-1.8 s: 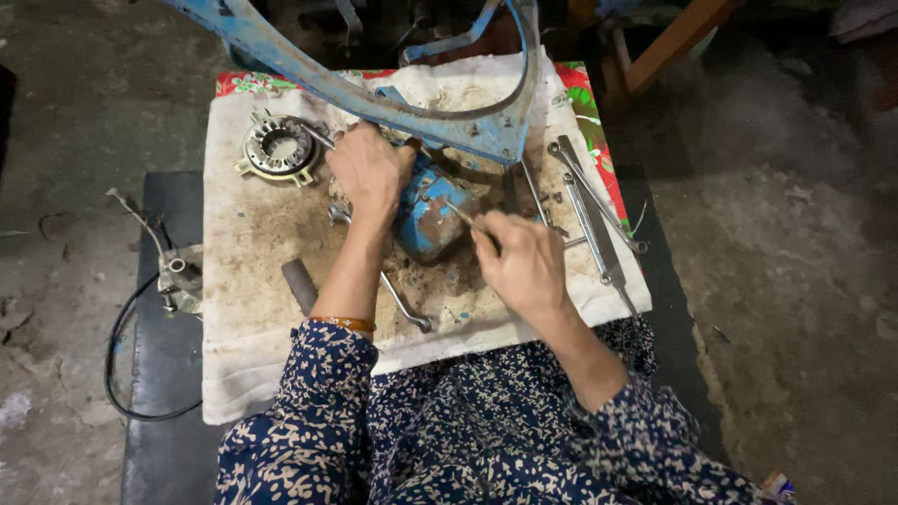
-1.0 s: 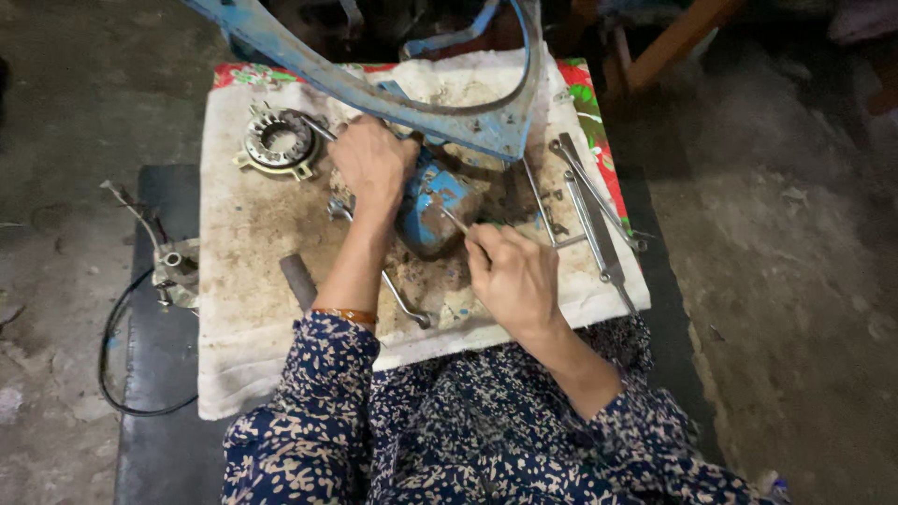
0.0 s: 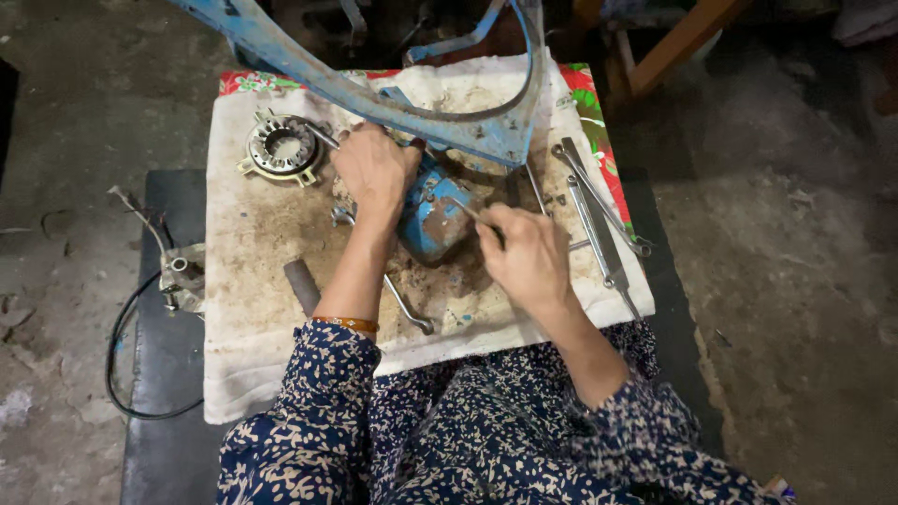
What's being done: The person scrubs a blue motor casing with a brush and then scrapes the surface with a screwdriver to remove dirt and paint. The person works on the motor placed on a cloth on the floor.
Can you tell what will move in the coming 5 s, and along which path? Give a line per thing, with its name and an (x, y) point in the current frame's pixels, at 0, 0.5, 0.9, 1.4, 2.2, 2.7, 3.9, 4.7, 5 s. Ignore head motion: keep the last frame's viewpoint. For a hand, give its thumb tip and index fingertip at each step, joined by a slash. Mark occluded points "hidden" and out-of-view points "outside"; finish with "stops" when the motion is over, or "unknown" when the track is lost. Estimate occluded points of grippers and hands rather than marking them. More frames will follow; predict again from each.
thin flat-tip screwdriver: (480, 220) (466, 217) (464, 213) (476, 224) (509, 211) (468, 223) (464, 229) (471, 223) (461, 215)
left hand: (412, 145)/(379, 140) (416, 142)/(380, 136) (417, 142)/(380, 137) (415, 143)/(381, 137) (419, 142)/(377, 123) stops
right hand: (475, 219)/(479, 214) (470, 227)/(475, 223) (472, 229)/(477, 226) (478, 228)/(481, 224) (501, 216)/(505, 212) (469, 232)/(472, 225) (462, 235)/(465, 230) (469, 231)/(473, 224) (460, 229)/(467, 225)

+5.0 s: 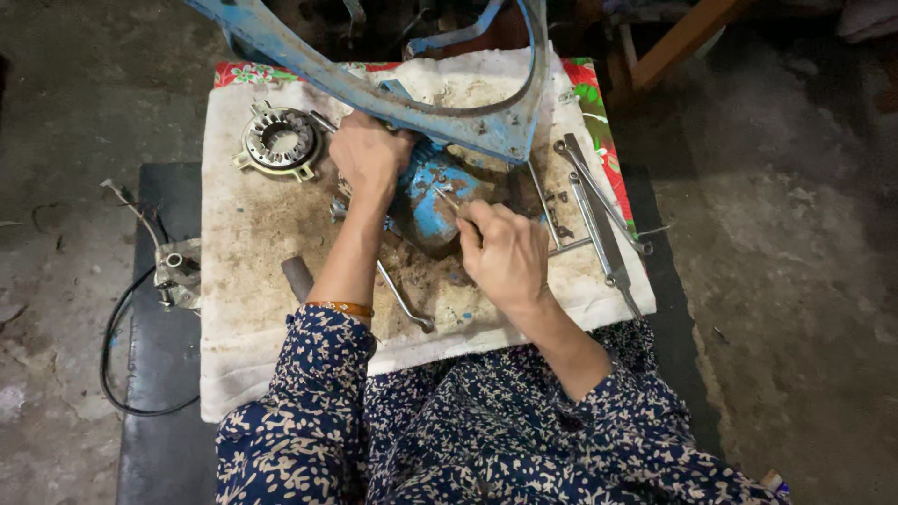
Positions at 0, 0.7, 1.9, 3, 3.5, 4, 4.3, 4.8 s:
thin flat-tip screwdriver: (463, 212) (464, 204) (467, 209) (511, 206) (523, 212) (527, 222) (511, 218) (499, 221)
right hand: (462, 226)/(469, 222) (472, 223)/(478, 216) (472, 221)/(479, 214) (511, 214)/(512, 207) (513, 209)/(515, 204) (513, 215)/(519, 210) (510, 228)/(512, 218) (499, 226)/(506, 220)

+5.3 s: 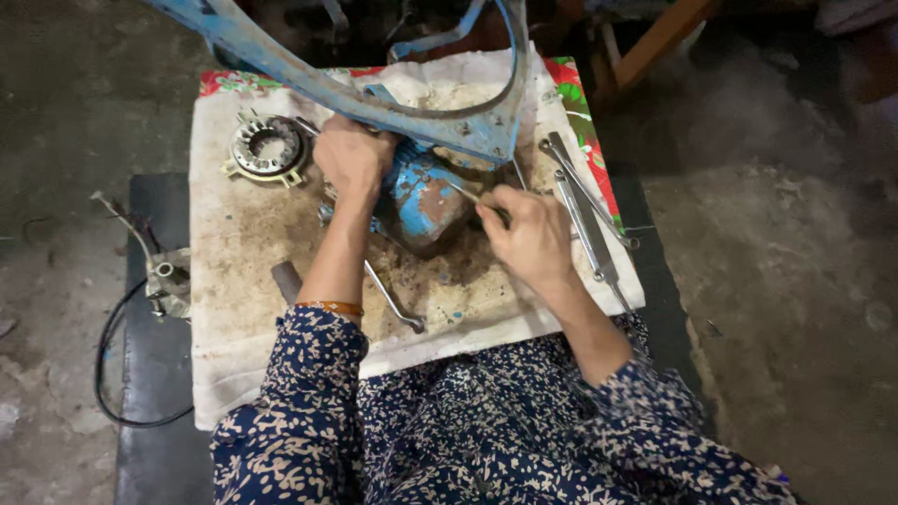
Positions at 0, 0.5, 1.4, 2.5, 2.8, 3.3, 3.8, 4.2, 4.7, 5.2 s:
thin flat-tip screwdriver: (480, 203) (480, 221) (486, 218) (479, 222) (478, 215) (470, 194) (470, 205) (487, 174) (498, 203) (476, 193)
left hand: (395, 124)/(365, 124) (395, 125)/(362, 123) (395, 123)/(365, 125) (391, 125)/(363, 119) (392, 124)/(362, 120) (369, 120)/(348, 121) (361, 139)/(349, 140) (362, 140)/(347, 140) (361, 134)/(351, 139) (363, 143)/(351, 150)
right hand: (482, 213)/(489, 208) (481, 220)/(487, 216) (486, 219)/(492, 216) (478, 223)/(484, 217) (476, 219)/(481, 215) (470, 202)/(475, 198) (477, 212)/(480, 208) (485, 177)/(492, 177) (495, 197)/(503, 199) (474, 193)/(481, 191)

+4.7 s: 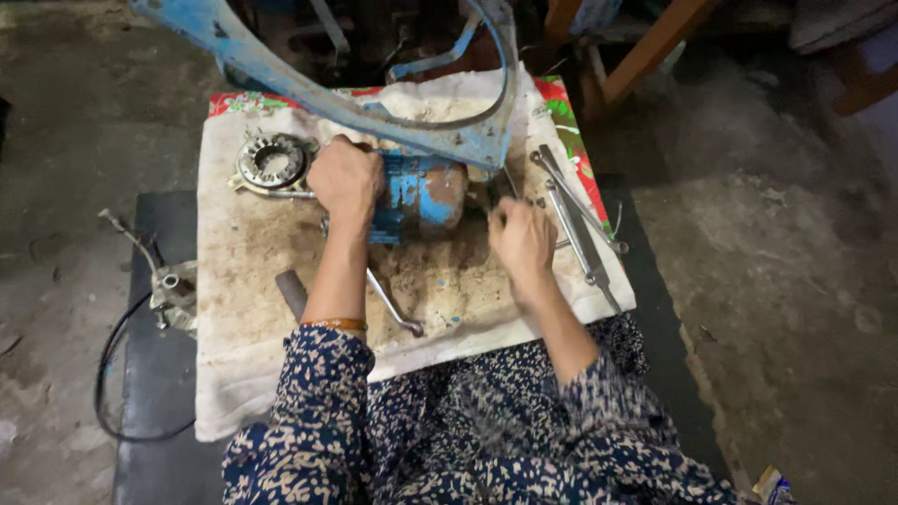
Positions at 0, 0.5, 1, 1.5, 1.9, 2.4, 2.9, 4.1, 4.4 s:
thin flat-tip screwdriver: (494, 212) (472, 202) (469, 187) (464, 201) (463, 195) (447, 219) (456, 231) (464, 227) (469, 236)
left hand: (362, 149)/(352, 153) (363, 158)/(352, 165) (367, 158)/(353, 164) (368, 154)/(352, 159) (365, 144)/(351, 156) (371, 141)/(351, 151) (393, 147)/(370, 155) (385, 140)/(361, 146) (385, 139)/(362, 145)
right hand: (490, 206)/(499, 208) (471, 203)/(476, 200) (465, 194)/(473, 192) (466, 203)/(472, 203) (464, 194)/(474, 195) (453, 232)/(456, 226) (457, 241)/(461, 232) (466, 236)/(469, 230) (467, 242)/(467, 237)

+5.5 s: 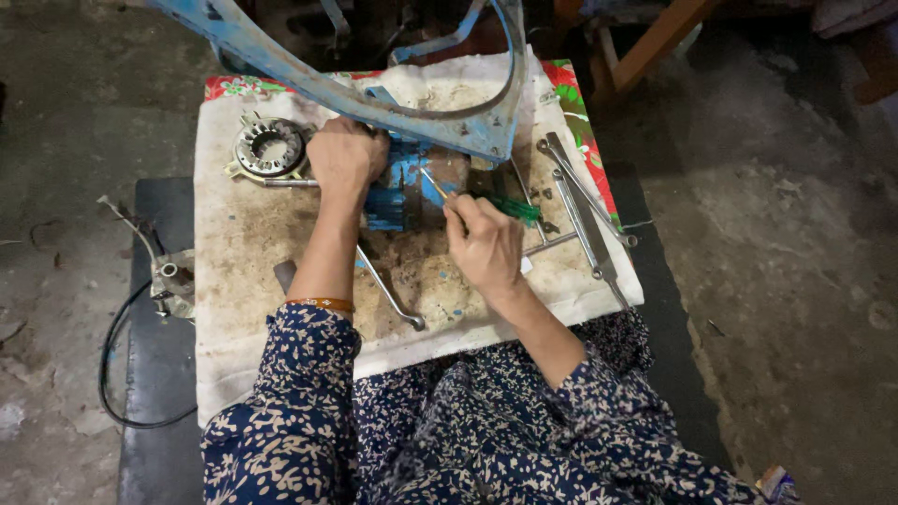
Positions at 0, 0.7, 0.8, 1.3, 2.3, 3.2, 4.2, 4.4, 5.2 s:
thin flat-tip screwdriver: (446, 198) (458, 210) (456, 207) (457, 203) (432, 211) (426, 192) (425, 209) (427, 214) (427, 192)
left hand: (384, 125)/(355, 128) (381, 127)/(357, 133) (381, 127)/(355, 133) (382, 132)/(356, 131) (374, 132)/(374, 130) (383, 140)/(355, 147) stops
right hand: (451, 211)/(456, 208) (460, 221)/(464, 216) (461, 221)/(466, 217) (456, 213)/(461, 210) (439, 220)/(441, 212) (431, 207)/(431, 195) (429, 224)/(427, 207) (431, 235)/(430, 221) (431, 219)/(429, 205)

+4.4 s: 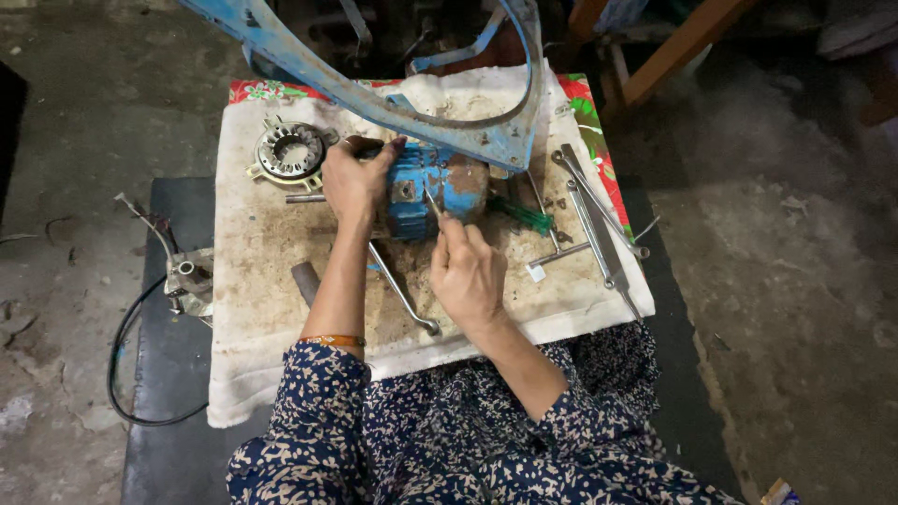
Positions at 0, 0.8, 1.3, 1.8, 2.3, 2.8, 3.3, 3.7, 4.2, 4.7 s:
thin flat-tip screwdriver: (441, 217) (441, 196) (440, 203) (457, 212) (455, 190) (462, 198) (460, 221) (459, 224) (450, 226) (450, 219)
left hand: (398, 142)/(370, 146) (396, 138)/(369, 142) (396, 137)/(371, 141) (395, 142)/(374, 144) (399, 141)/(375, 144) (398, 145)/(374, 145) (390, 153)/(375, 152) (386, 162)/(371, 158) (386, 164)/(373, 161) (397, 151)/(363, 148)
right hand: (444, 239)/(443, 225) (444, 223)/(443, 209) (445, 222)/(445, 207) (458, 219)/(459, 204) (459, 209)/(462, 198) (461, 205)/(463, 199) (465, 232)/(465, 218) (463, 237)/(463, 224) stops

